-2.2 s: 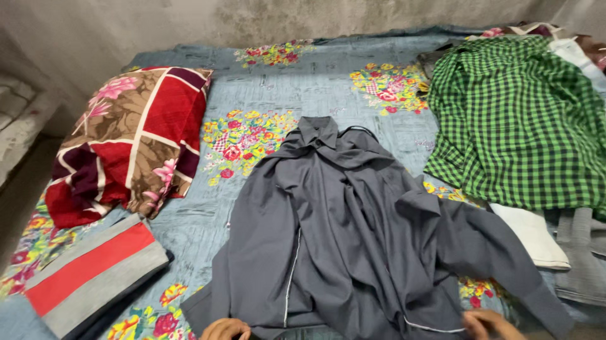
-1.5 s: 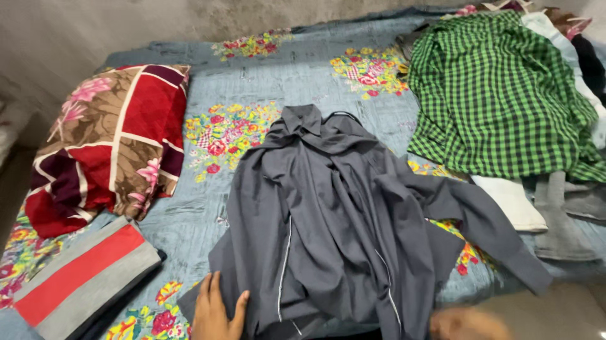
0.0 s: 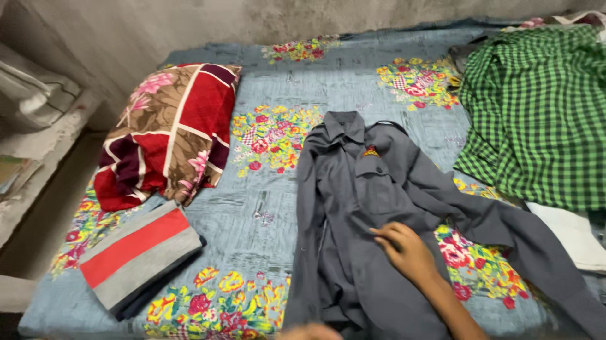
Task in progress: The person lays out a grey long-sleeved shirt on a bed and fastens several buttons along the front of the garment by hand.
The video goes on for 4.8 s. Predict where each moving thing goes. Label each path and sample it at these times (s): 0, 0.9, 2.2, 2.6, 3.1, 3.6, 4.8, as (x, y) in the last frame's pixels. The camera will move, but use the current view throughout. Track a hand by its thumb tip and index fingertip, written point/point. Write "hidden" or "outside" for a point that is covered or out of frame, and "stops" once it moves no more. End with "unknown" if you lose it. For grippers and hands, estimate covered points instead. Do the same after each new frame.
grey long-sleeved shirt: (369, 231) (371, 230) (368, 226) (363, 221) (366, 216) (364, 212) (369, 214)
left hand: (319, 315)/(317, 306) (337, 173)/(323, 162) (339, 182)/(336, 170) (336, 178)/(336, 168) (334, 174)/(333, 165) (334, 172)/(334, 165) (350, 168)/(346, 170)
right hand: (376, 242)/(374, 230) (386, 230)/(384, 225) (362, 180)/(365, 175) (371, 167)/(373, 165) (361, 172)/(360, 169) (368, 170)/(366, 168) (362, 171)/(359, 169)

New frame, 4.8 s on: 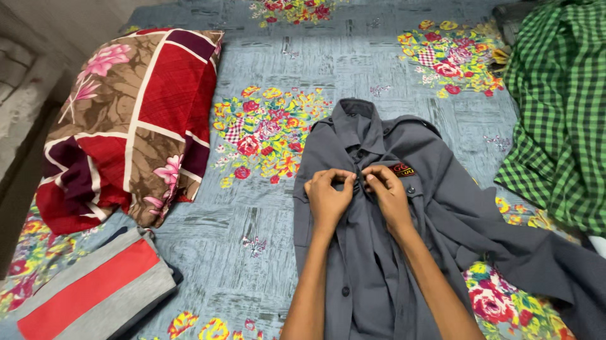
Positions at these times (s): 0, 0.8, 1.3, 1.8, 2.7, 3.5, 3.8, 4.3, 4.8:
grey long-sleeved shirt: (377, 231) (375, 230) (373, 228) (374, 228) (385, 255) (387, 273) (376, 251) (379, 250) (382, 255)
left hand: (355, 176)/(350, 177) (353, 176)/(351, 178) (354, 178)/(350, 178) (352, 177)/(347, 177) outside (370, 264)/(360, 258) (348, 215)/(341, 201) (348, 219)/(343, 213) (350, 218)/(344, 213)
right hand: (369, 177)/(365, 174) (359, 183)/(364, 176) (365, 180)/(365, 175) (376, 169)/(372, 169) outside (389, 276)/(387, 266) (400, 232)/(393, 229) (420, 217)/(421, 208) (398, 218)/(400, 203)

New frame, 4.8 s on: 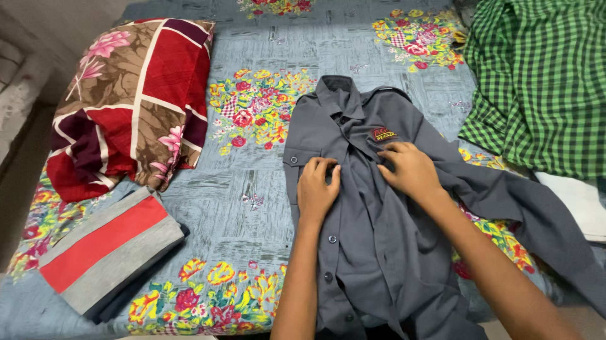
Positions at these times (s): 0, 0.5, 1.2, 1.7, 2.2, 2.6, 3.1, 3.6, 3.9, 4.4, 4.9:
grey long-sleeved shirt: (367, 198) (363, 199) (361, 197) (361, 195) (361, 196) (361, 196) (361, 196) (362, 198) (361, 197) (360, 195) (355, 194)
right hand: (380, 167)/(381, 153) (352, 163)/(352, 159) (352, 168)/(351, 163) (353, 165)/(350, 159) (357, 163)/(350, 159) (349, 170)/(347, 159) (343, 170)/(344, 158) (343, 170)/(346, 162) (344, 168)/(350, 162) (342, 169)/(349, 166) (340, 169)/(345, 167)

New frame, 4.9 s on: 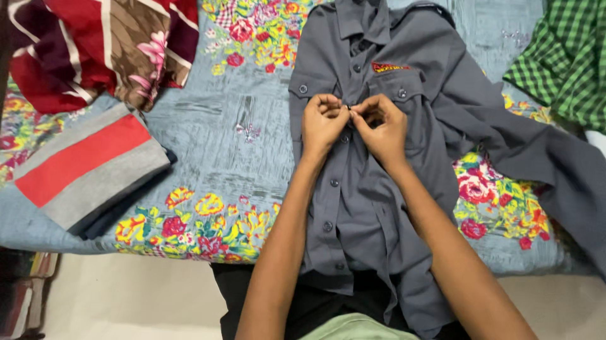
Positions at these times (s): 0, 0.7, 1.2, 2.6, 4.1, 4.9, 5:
grey long-sleeved shirt: (367, 142) (368, 142) (373, 141) (388, 155) (372, 146) stops
left hand: (345, 106)/(336, 101) (351, 103)/(331, 97) (342, 97)/(328, 92) outside/(310, 332) (344, 142)/(341, 142) (345, 147)/(340, 148) (344, 146)/(339, 147)
right hand: (354, 111)/(361, 109) (357, 106)/(376, 105) (366, 100)/(378, 96) (521, 283)/(515, 277) (364, 138)/(361, 136) (357, 142)/(355, 140) (357, 142)/(354, 139)

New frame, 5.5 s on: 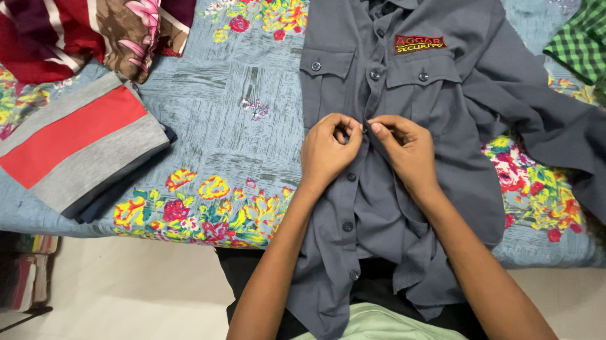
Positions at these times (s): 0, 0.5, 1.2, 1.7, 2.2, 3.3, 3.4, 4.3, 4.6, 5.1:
grey long-sleeved shirt: (390, 132) (391, 131) (393, 130) (391, 131) (389, 131) (402, 134) (404, 135) (399, 145) (400, 136) (396, 133)
left hand: (360, 127)/(354, 130) (363, 128)/(357, 129) (361, 125)/(358, 123) (359, 125)/(355, 123) (357, 130)/(353, 122) (358, 150)/(350, 130) (352, 196)/(347, 174) (358, 193)/(351, 184) (363, 183)/(360, 179) (366, 179)/(362, 178)
right hand: (375, 126)/(370, 123) (375, 133)/(373, 124) (370, 133)/(374, 126) (369, 133)/(371, 129) (368, 133)/(370, 129) (401, 180)/(407, 153) (416, 233)/(415, 193) (389, 193)/(394, 179) (388, 184)/(384, 175) (382, 189)/(384, 174)

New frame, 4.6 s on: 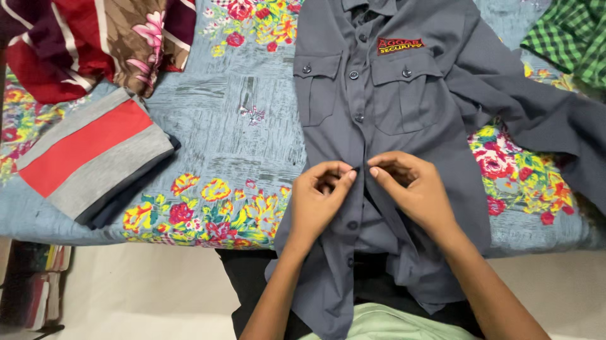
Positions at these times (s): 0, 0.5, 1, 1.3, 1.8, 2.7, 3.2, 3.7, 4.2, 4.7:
grey long-sleeved shirt: (383, 127) (382, 127) (381, 127) (382, 128) (381, 128) (383, 126) (383, 127) (385, 124) (388, 129) (392, 143)
left hand: (352, 174)/(350, 171) (356, 171)/(352, 171) (356, 176)/(355, 176) (356, 173)/(355, 174) (354, 168)/(350, 171) (350, 171)/(347, 170) (351, 174)/(348, 168) (351, 171)/(333, 147) (344, 208)/(334, 188) (362, 241)/(356, 226)
right hand: (375, 173)/(372, 165) (372, 180)/(373, 166) (368, 176)/(373, 166) (368, 176)/(371, 163) (376, 172)/(368, 163) (361, 176)/(364, 168) (360, 182)/(360, 172) (362, 173)/(364, 168) (385, 240)/(388, 215) (403, 237)/(406, 228)

